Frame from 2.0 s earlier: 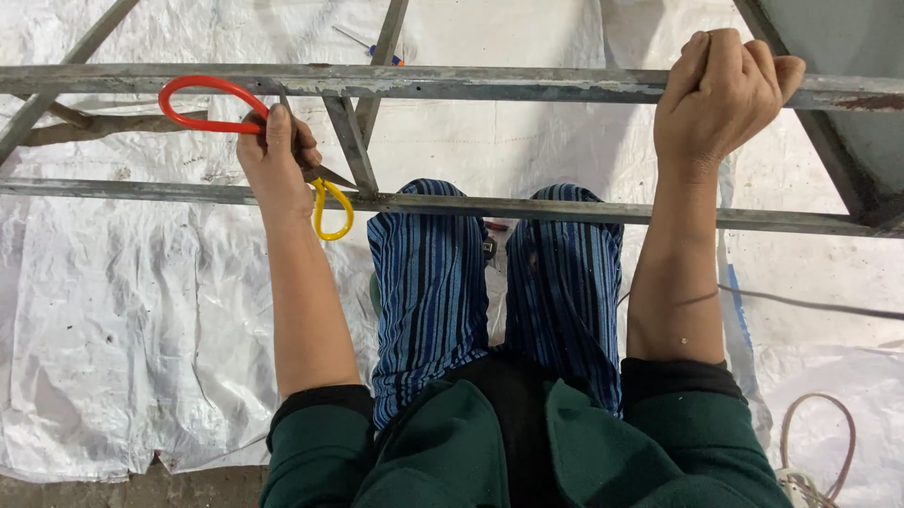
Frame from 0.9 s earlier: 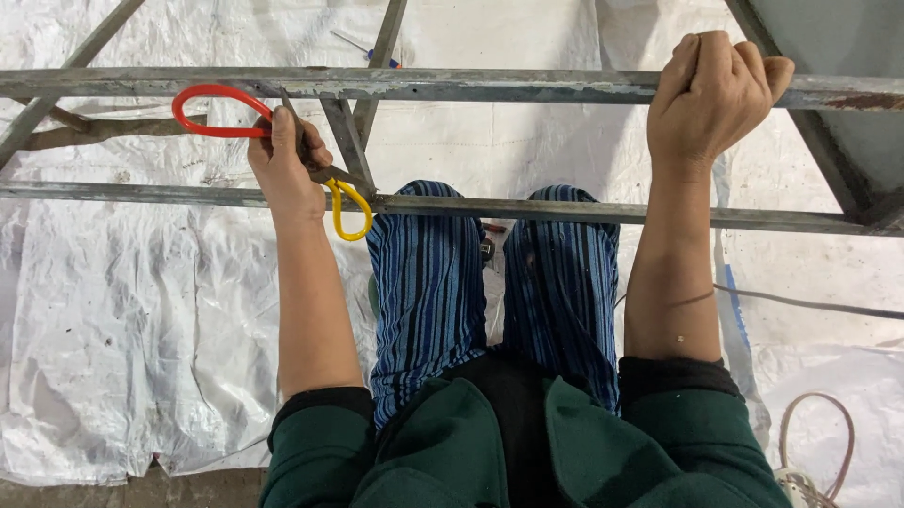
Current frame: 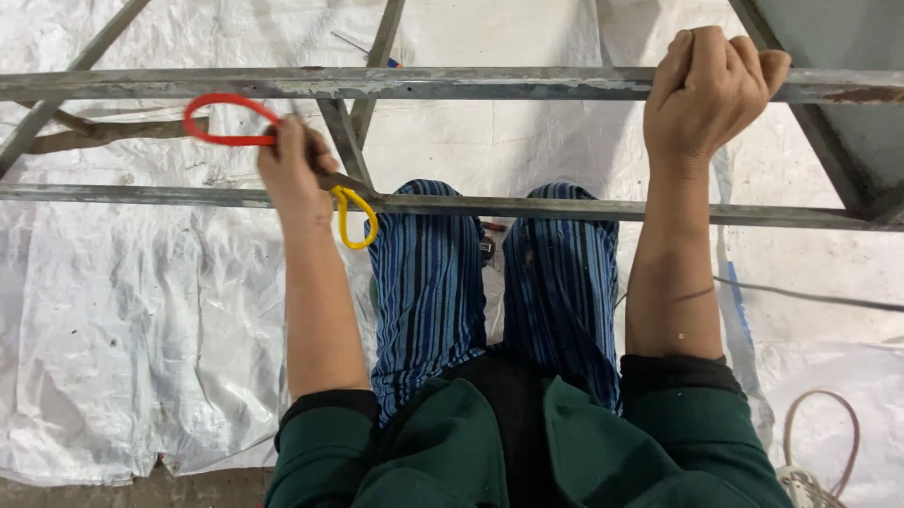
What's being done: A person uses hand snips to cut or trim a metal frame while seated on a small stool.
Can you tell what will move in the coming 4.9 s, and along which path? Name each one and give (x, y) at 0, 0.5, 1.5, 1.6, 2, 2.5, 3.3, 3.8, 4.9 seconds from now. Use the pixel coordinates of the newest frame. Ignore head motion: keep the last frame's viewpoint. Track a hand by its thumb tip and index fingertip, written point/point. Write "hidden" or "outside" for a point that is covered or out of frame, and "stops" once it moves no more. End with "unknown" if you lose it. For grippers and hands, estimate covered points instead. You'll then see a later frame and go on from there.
scissors with red and yellow handles: (314, 167) (342, 190) (517, 205) (567, 190) (684, 176) (784, 166) (771, 168) (778, 179) (784, 176)
left hand: (285, 115)/(299, 135) (317, 146)/(335, 162) (500, 225)/(443, 136) (485, 209)/(452, 145) (471, 221)/(443, 194) (515, 235)/(486, 213) (533, 239)/(500, 220) (541, 238)/(502, 221) (543, 238)/(502, 223)
right hand: (707, 31)/(683, 78) (702, 32)/(685, 75) (488, 226)/(506, 176) (536, 210)/(551, 168) (705, 162)/(689, 143) (802, 136)/(783, 143) (780, 140)/(762, 151) (785, 154)/(773, 156) (787, 146)/(774, 160)

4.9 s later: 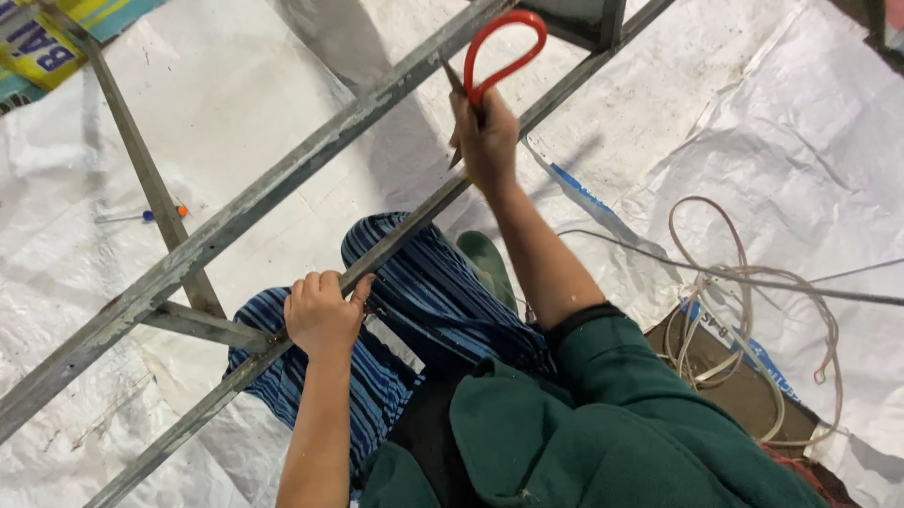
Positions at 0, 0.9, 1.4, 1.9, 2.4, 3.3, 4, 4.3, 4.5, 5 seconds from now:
scissors with red and yellow handles: (473, 116) (439, 148) (460, 116) (470, 111) (435, 131) (430, 121) (438, 122) (528, 104) (445, 132) (441, 114)
right hand: (456, 96)/(458, 110) (422, 137)/(426, 143) (436, 101)/(440, 115) (455, 101)/(453, 113) (418, 127)/(449, 78) (423, 122)/(444, 69) (450, 116)/(453, 85) (523, 95)/(528, 53) (437, 142)/(438, 102) (438, 110)/(441, 96)

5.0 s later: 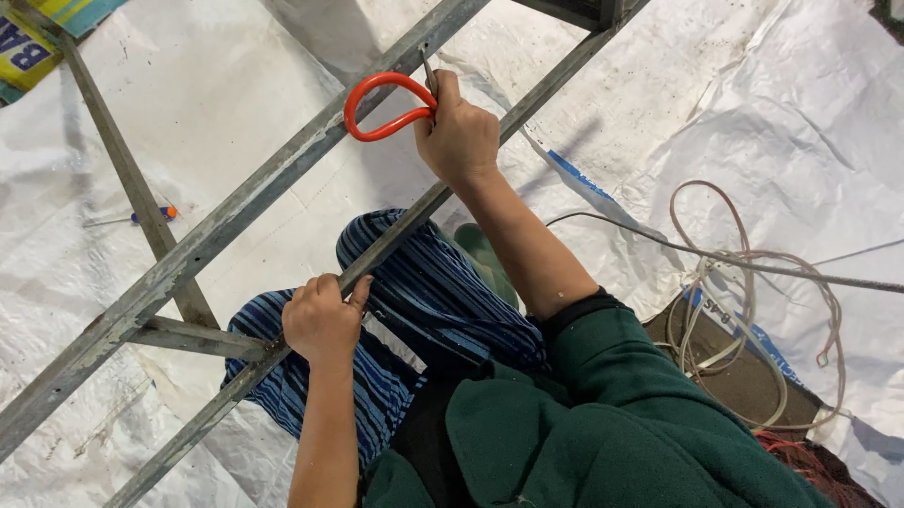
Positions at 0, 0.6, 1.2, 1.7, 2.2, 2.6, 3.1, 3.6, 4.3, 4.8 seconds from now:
scissors with red and yellow handles: (434, 110) (431, 119) (474, 104) (460, 112) (458, 107) (461, 109) (458, 114) (446, 117) (455, 115) (441, 122)
right hand: (431, 106)/(433, 91) (435, 122)/(434, 102) (457, 87)/(454, 72) (445, 83)/(437, 92) (439, 90)/(432, 104) (440, 84)/(433, 98) (431, 87)/(428, 109) (422, 98)/(415, 106) (428, 96)/(424, 116) (410, 116)/(409, 134)

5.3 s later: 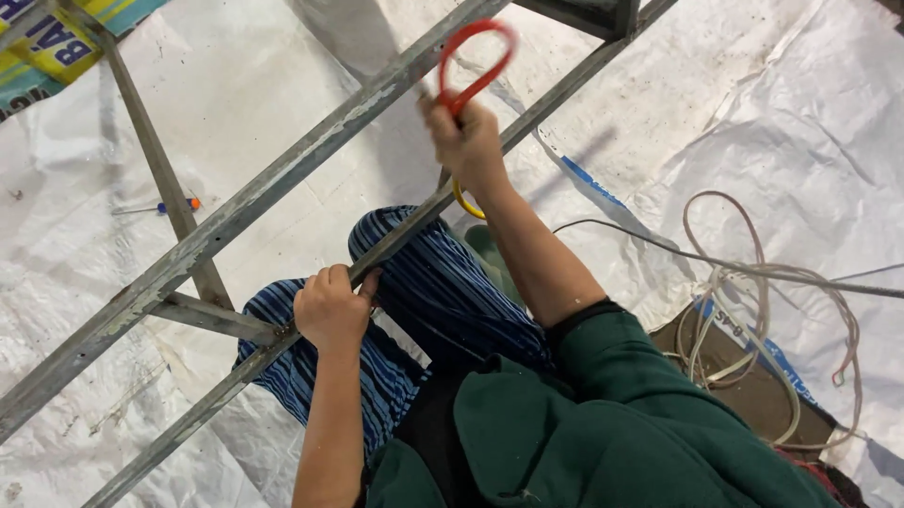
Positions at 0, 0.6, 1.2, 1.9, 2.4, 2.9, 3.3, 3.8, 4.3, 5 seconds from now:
scissors with red and yellow handles: (452, 124) (451, 128) (424, 148) (438, 132) (441, 135) (441, 131) (437, 132) (435, 133) (421, 146) (441, 127)
right hand: (423, 117)/(417, 124) (422, 109)/(418, 125) (397, 128)/(395, 141) (411, 114)/(421, 138) (416, 111)/(420, 132) (412, 117)/(411, 131) (411, 118)/(412, 136) (399, 116)/(400, 133) (397, 128)/(397, 143) (411, 111)/(409, 127)

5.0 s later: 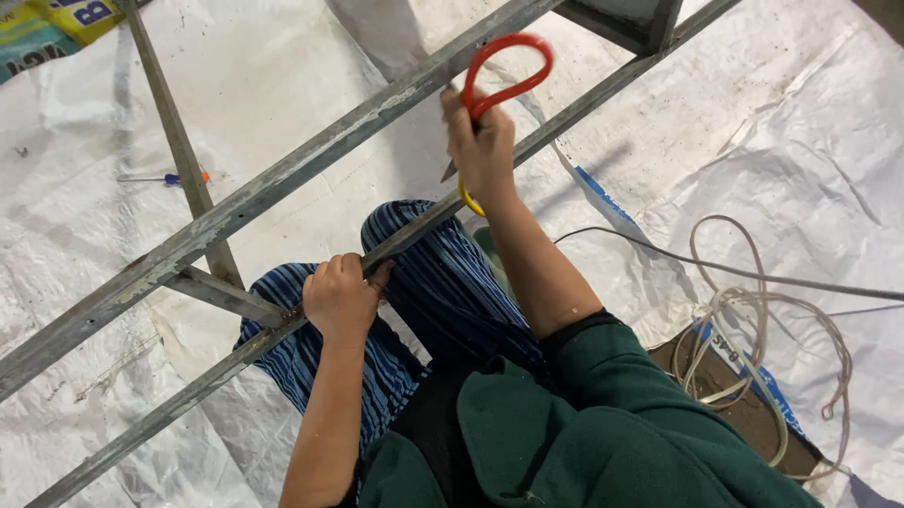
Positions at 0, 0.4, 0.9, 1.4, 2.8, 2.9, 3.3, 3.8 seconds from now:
scissors with red and yellow handles: (470, 124) (428, 152) (451, 140) (476, 126) (458, 137) (455, 132) (465, 128) (426, 153)
right hand: (443, 106)/(438, 122) (405, 133)/(403, 145) (433, 118)/(427, 133) (453, 111)/(442, 121) (434, 109)/(432, 128) (434, 114)/(431, 129) (434, 115)/(428, 135) (410, 138)/(411, 152)

